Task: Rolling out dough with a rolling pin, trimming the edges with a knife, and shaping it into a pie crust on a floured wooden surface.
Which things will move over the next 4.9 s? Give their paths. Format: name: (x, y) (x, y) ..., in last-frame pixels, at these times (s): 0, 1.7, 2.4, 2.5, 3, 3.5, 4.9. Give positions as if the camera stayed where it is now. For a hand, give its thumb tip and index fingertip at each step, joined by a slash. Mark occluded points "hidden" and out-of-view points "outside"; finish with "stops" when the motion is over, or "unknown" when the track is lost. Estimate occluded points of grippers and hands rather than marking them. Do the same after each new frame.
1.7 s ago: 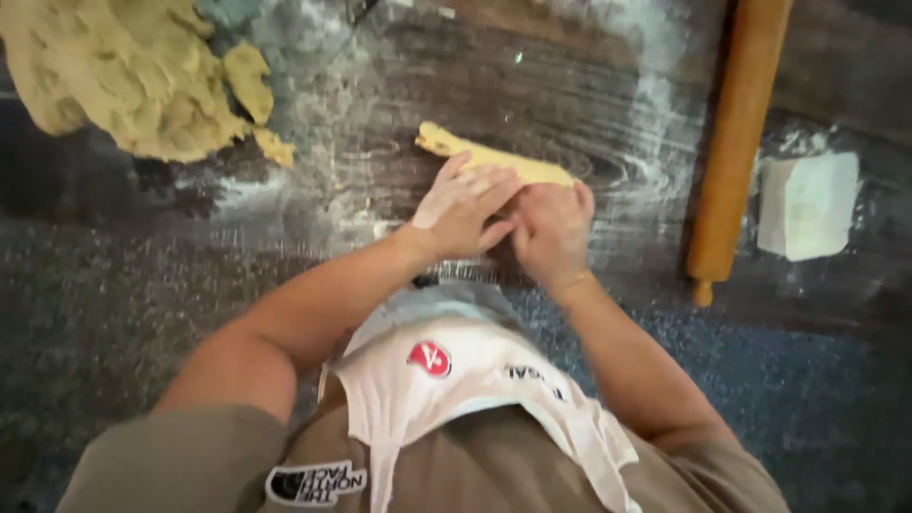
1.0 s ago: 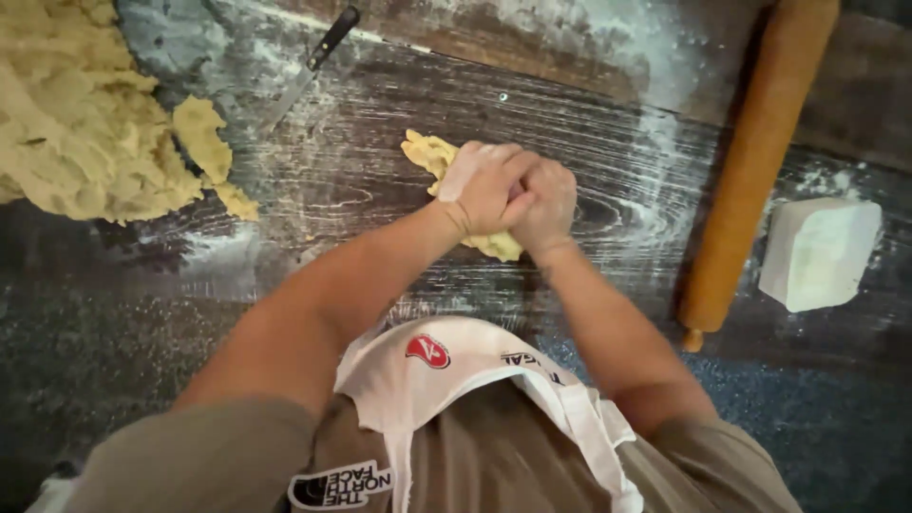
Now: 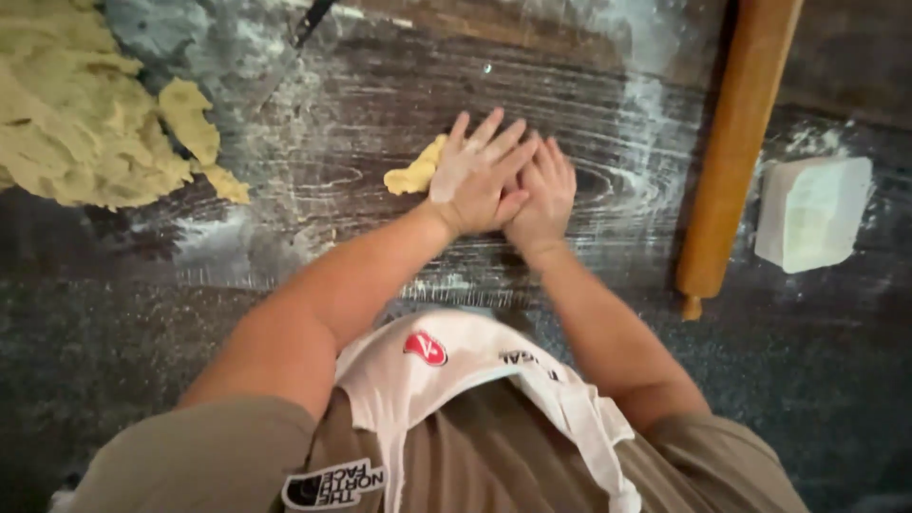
smooth yellow dough portion: (463, 174) (503, 136) (515, 183) (515, 180) (541, 200) (575, 186) (511, 159)
right hand: (511, 167)/(523, 140) (529, 64)/(552, 28) (555, 222)/(550, 215) (554, 220)/(558, 203) (559, 219)/(600, 181) (601, 205)/(638, 177) (523, 212)/(549, 141)

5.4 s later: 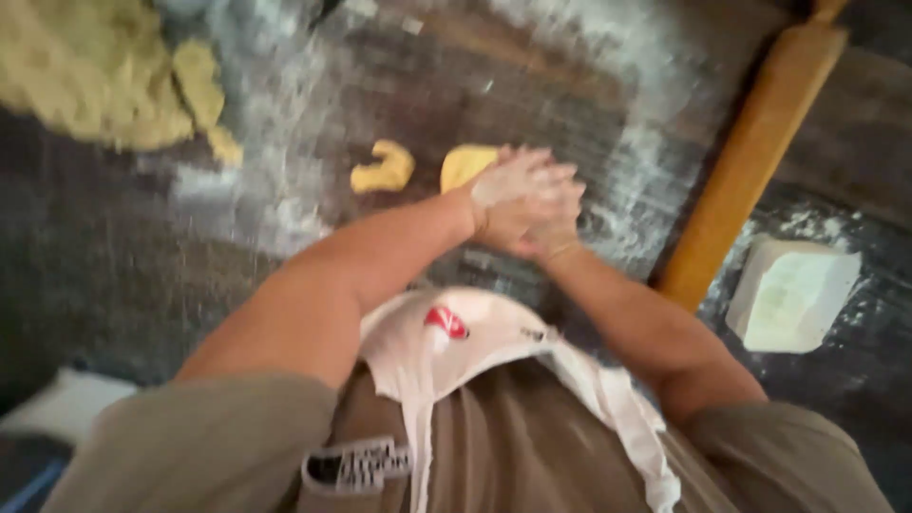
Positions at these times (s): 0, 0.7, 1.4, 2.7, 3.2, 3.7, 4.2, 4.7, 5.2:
smooth yellow dough portion: (484, 171) (525, 187) (514, 224) (368, 255) (487, 145) (485, 147) (487, 148) (469, 170) (474, 158)
small curved dough scrap: (385, 170) (241, 108) (224, 105) stops
left hand: (539, 261)/(575, 216) (244, 119)/(233, 87) (502, 229)/(500, 159) (315, 245)/(355, 222) (424, 121)/(418, 86) (497, 208)/(506, 141) (504, 205)/(519, 137) (538, 220)/(569, 172) (489, 262)/(521, 195)
right hand: (490, 231)/(511, 160) (549, 188)/(579, 177) (539, 240)/(570, 208) (578, 222)/(573, 217) (527, 161)/(554, 121) (479, 193)/(499, 147) (476, 187)/(502, 140) (805, 301)/(811, 290) (756, 298)/(753, 290)

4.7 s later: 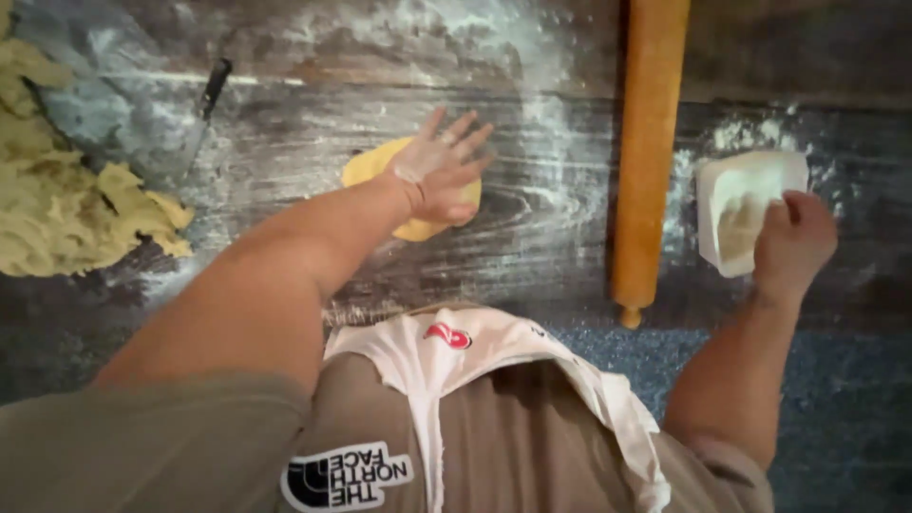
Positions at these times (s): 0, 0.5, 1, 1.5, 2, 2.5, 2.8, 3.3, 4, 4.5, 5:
smooth yellow dough portion: (410, 185) (413, 173) (419, 168) (454, 202) (447, 179) (442, 169) stops
wooden rolling pin: (648, 145) (648, 145) (648, 145) (648, 145) (648, 145) (581, 181) (432, 188) (361, 188) (383, 179) (410, 163) (400, 215)
black-handled knife: (204, 115) (204, 115) (204, 115) (204, 115) (204, 115) (204, 115) (206, 73) hidden hidden hidden hidden
left hand: (480, 213)/(498, 158) (453, 267)/(461, 194) (379, 139)/(361, 147) (419, 223)/(401, 193) (414, 233)/(399, 175) (255, 168)/(252, 149) (162, 74)/(203, 82) outside (183, 149)/(175, 128) (213, 142)/(220, 156) (223, 178)/(229, 199)
right hand: (780, 208)/(784, 195) (733, 220)/(730, 213) (537, 158)/(530, 174) (469, 179)/(473, 176) (506, 188)/(511, 155) (560, 224)/(610, 168) (464, 250)/(490, 176) (413, 249)/(411, 166) (598, 181)/(595, 195) (624, 155)/(627, 146) (586, 193)/(585, 204)

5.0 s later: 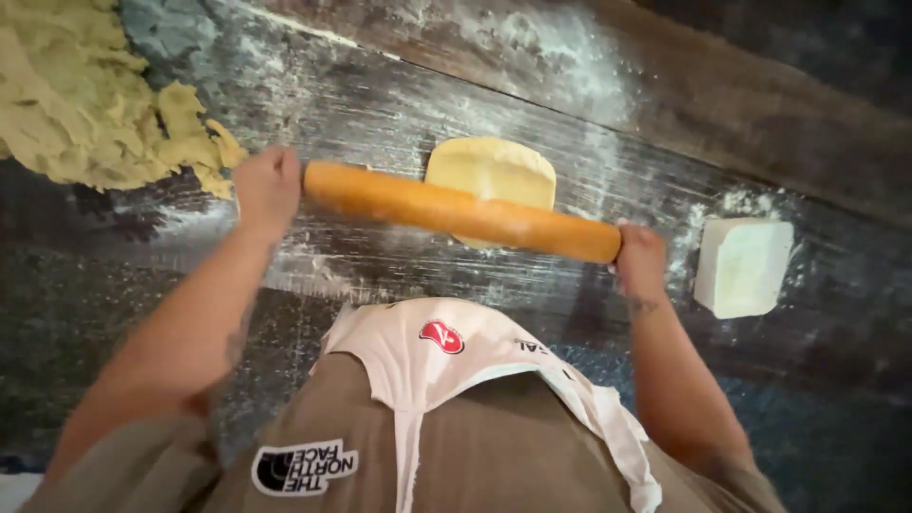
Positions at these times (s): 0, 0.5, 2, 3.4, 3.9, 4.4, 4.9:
wooden rolling pin: (463, 212) (468, 186) (496, 91) (469, 239) (483, 127) (470, 222) (467, 225)
left hand: (289, 140)/(286, 162) (290, 116)/(287, 139) (314, 57)/(311, 78) (286, 172)/(281, 196) (297, 79)/(298, 112) (308, 167)/(300, 190) (307, 164)/(299, 188)
right hand: (619, 228)/(615, 238) (637, 190)/(631, 200) (690, 119)/(674, 135) (649, 256)/(642, 273) (682, 133)/(660, 149) (632, 229)/(622, 242) (622, 244)/(618, 258)

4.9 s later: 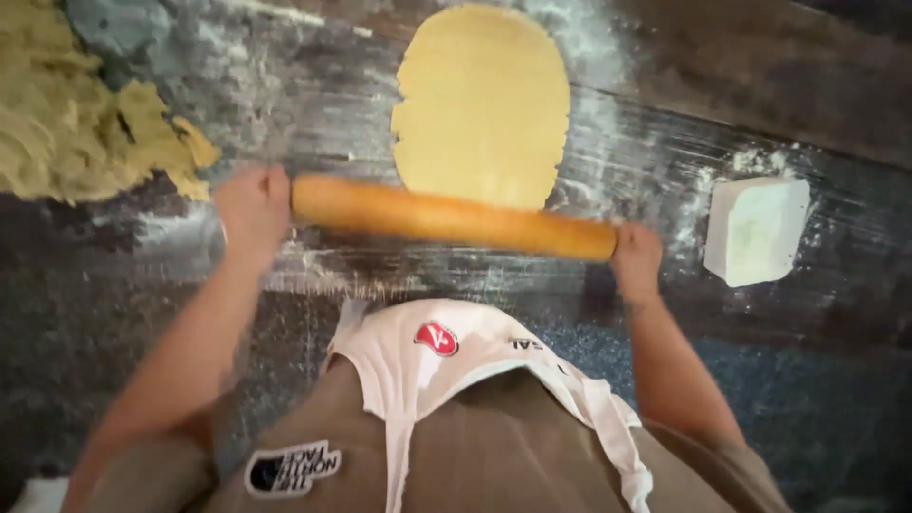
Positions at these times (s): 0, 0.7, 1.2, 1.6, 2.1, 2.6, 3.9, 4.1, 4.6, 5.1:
smooth yellow dough portion: (480, 117) (469, 148) (500, 185) (520, 164) stops
wooden rolling pin: (455, 218) (656, 244) (570, 194) (475, 209) (490, 181) (483, 208) (495, 190) (479, 249) (511, 123) (518, 91)
left hand: (282, 167)/(276, 192) (450, 64)/(440, 47) (404, 169)/(404, 174) (309, 148)/(310, 153) (327, 98)/(321, 124) (319, 124)/(314, 150) (324, 139)/(317, 157) (320, 198)/(316, 213) (328, 40)/(327, 57) unknown
right hand: (621, 225)/(618, 240) (629, 261)/(662, 234) (552, 228)/(574, 174) (621, 216)/(626, 221) (660, 197)/(656, 204) (653, 218)/(641, 239) (658, 207)/(654, 217) (641, 254)/(634, 267) (685, 144)/(673, 162) (700, 135)/(687, 155)

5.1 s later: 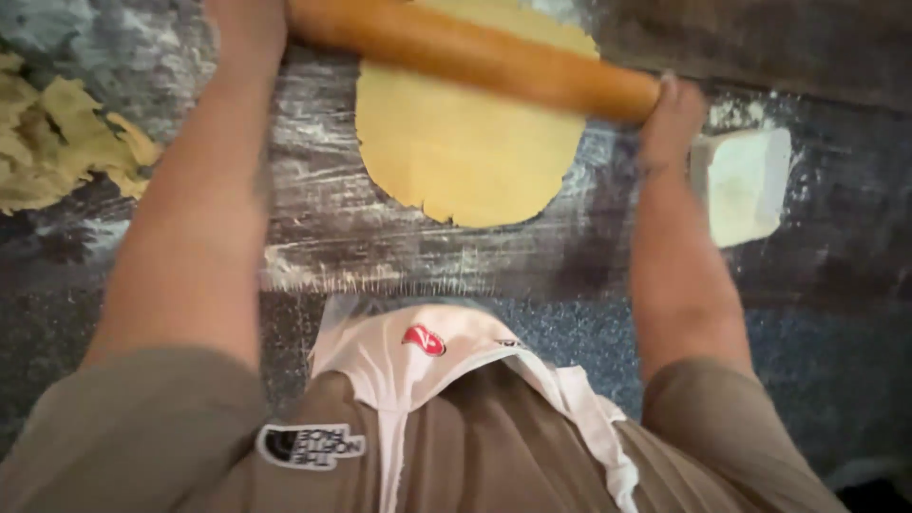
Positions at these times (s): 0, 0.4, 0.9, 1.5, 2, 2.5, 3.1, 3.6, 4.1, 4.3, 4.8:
smooth yellow dough portion: (473, 114) (473, 114) (473, 114) (473, 114) (473, 114) (467, 133) (420, 151) (442, 144) stops
wooden rolling pin: (475, 54) (451, 184) (457, 151) (454, 128) (517, 230) (630, 217) (573, 174) (428, 185) (461, 42) (456, 95) (420, 190)
right hand: (668, 83)/(657, 107) (622, 205)/(616, 217) (651, 144)/(638, 156) (639, 151)/(631, 168) (509, 266)/(530, 213) (611, 234)/(647, 206) (550, 213)/(582, 166) (590, 186)/(593, 191) (676, 55)/(664, 71) (648, 98)/(639, 124) (601, 197)/(596, 211)

